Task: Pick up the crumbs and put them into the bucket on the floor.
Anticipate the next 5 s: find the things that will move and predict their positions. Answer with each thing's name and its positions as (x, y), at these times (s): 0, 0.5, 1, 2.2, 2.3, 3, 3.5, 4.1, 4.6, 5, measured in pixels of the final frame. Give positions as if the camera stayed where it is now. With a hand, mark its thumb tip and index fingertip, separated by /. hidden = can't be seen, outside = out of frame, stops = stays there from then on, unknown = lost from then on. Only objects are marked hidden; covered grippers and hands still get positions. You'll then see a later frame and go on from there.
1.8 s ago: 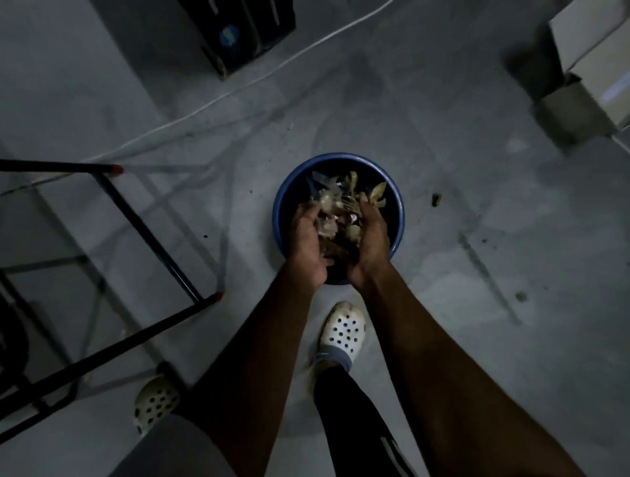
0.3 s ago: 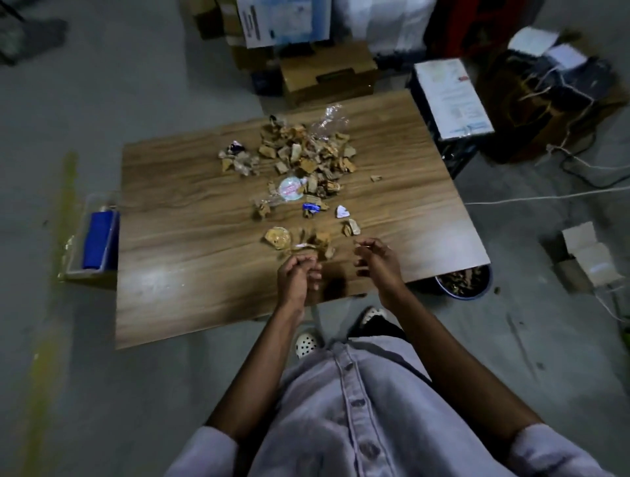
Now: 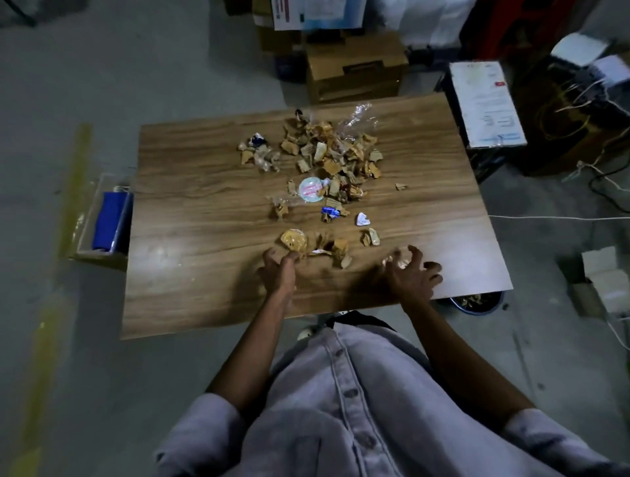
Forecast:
bunch of cardboard scraps and clear plastic: (338, 179) (336, 172) (333, 167) (314, 162) (315, 163) (314, 174) (301, 165) (299, 169) (312, 180) (310, 174)
left hand: (298, 252)/(281, 251) (330, 215)/(321, 207) (274, 205)/(258, 203) (284, 133)/(272, 125) (283, 122)/(272, 117) (305, 114)/(304, 104) (277, 125)/(274, 116) (271, 169)/(263, 154) (301, 166)/(297, 155) (311, 166)/(312, 164)
right hand: (388, 260)/(409, 252) (335, 211)/(345, 202) (348, 247)/(374, 252) (331, 129)/(361, 124) (332, 114)/(360, 110) (298, 141)/(321, 128) (317, 149)/(317, 128) (287, 183)/(309, 158) (328, 167)/(338, 160) (315, 161)/(314, 162)

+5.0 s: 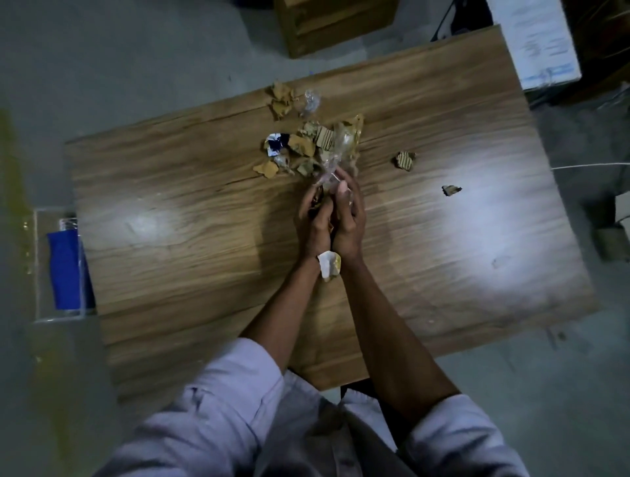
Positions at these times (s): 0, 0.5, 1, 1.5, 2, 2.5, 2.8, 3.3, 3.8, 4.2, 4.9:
bunch of cardboard scraps and clear plastic: (332, 202) (358, 185) (381, 177) (389, 188) (396, 216) (460, 262) (550, 284) outside outside (516, 250) (494, 252)
left hand: (333, 194)/(330, 182) (344, 185)/(358, 184) (334, 204)/(362, 191) (392, 162)/(395, 167) (384, 205)/(371, 202) (469, 262)/(467, 265) (590, 287)/(590, 287) outside outside (537, 234)/(540, 238) (502, 236)/(503, 241)
right hand: (338, 185)/(332, 178) (351, 186)/(363, 187) (388, 157)/(410, 154) (395, 192)/(405, 200) (429, 239)/(425, 194) (522, 279)/(547, 248) outside outside outside (556, 244)/(535, 242) (532, 251)/(519, 248)

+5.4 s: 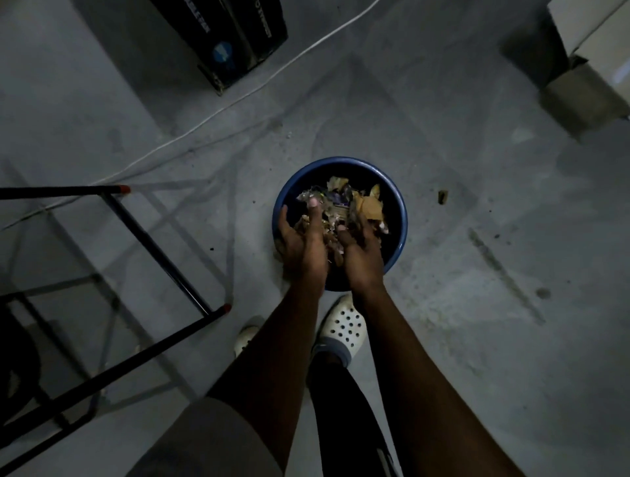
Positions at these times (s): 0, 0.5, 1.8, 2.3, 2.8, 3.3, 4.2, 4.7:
left hand: (314, 202)/(284, 205) (316, 205)/(289, 197) (294, 232)/(303, 228) outside/(205, 343) unknown
right hand: (337, 228)/(355, 208) (343, 238)/(359, 209) (352, 250)/(350, 220) (273, 448)/(256, 381) unknown

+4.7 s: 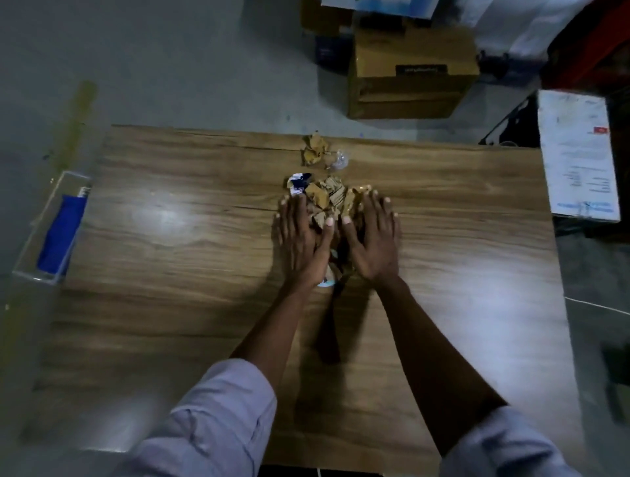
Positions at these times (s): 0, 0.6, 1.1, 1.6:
small bunch of cardboard scraps and foil: (330, 202) (324, 206) (337, 219) (339, 225)
left hand: (326, 218)/(299, 198) (334, 157)/(333, 148) (337, 180)/(337, 168) (333, 195)/(337, 175)
right hand: (351, 217)/(370, 193) (340, 183)/(351, 163) (356, 163)/(363, 152) (345, 226)/(382, 199)

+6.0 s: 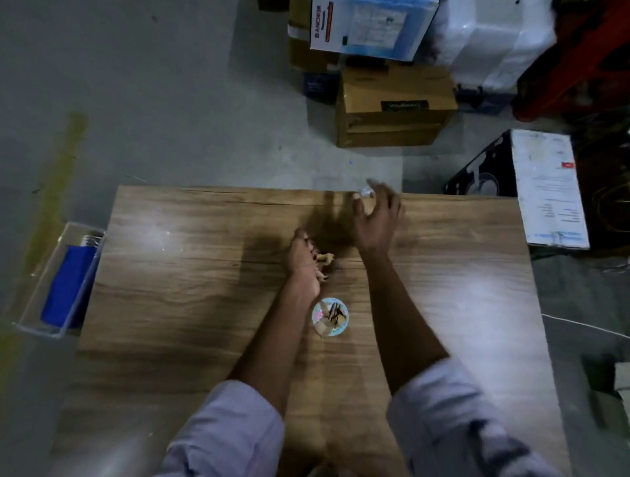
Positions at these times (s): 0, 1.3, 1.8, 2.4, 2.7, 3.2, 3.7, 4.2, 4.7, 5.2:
small bunch of cardboard scraps and foil: (320, 266) (295, 345) (316, 375) (436, 456) outside outside outside (512, 403) (494, 395) (491, 395)
left hand: (307, 232)/(327, 235) (281, 317)/(287, 336) (300, 355)/(302, 383) (420, 443)/outside outside outside outside (528, 393)/(533, 399) (506, 378)/(503, 381) (502, 374)/(488, 380)
right hand: (356, 196)/(367, 185) (318, 344)/(323, 318) (347, 375)/(336, 367) (477, 472)/outside outside outside outside (535, 404)/(526, 397) (520, 404)/(513, 398) (515, 403)/(515, 401)

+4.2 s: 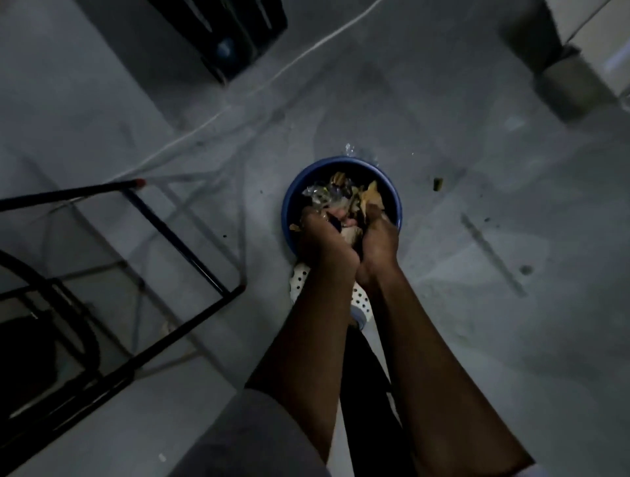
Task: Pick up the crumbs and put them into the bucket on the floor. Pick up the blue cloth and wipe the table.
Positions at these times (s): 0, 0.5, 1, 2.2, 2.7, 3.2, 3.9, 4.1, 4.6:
small bunch of cardboard scraps and foil: (348, 226) (339, 226) (334, 231) (334, 231) (334, 231) hidden hidden hidden hidden
left hand: (319, 210)/(335, 213) (306, 202)/(322, 204) (304, 198)/(308, 218) unknown
right hand: (364, 208)/(353, 206) (357, 220)/(349, 216) (347, 225)/(341, 225) unknown

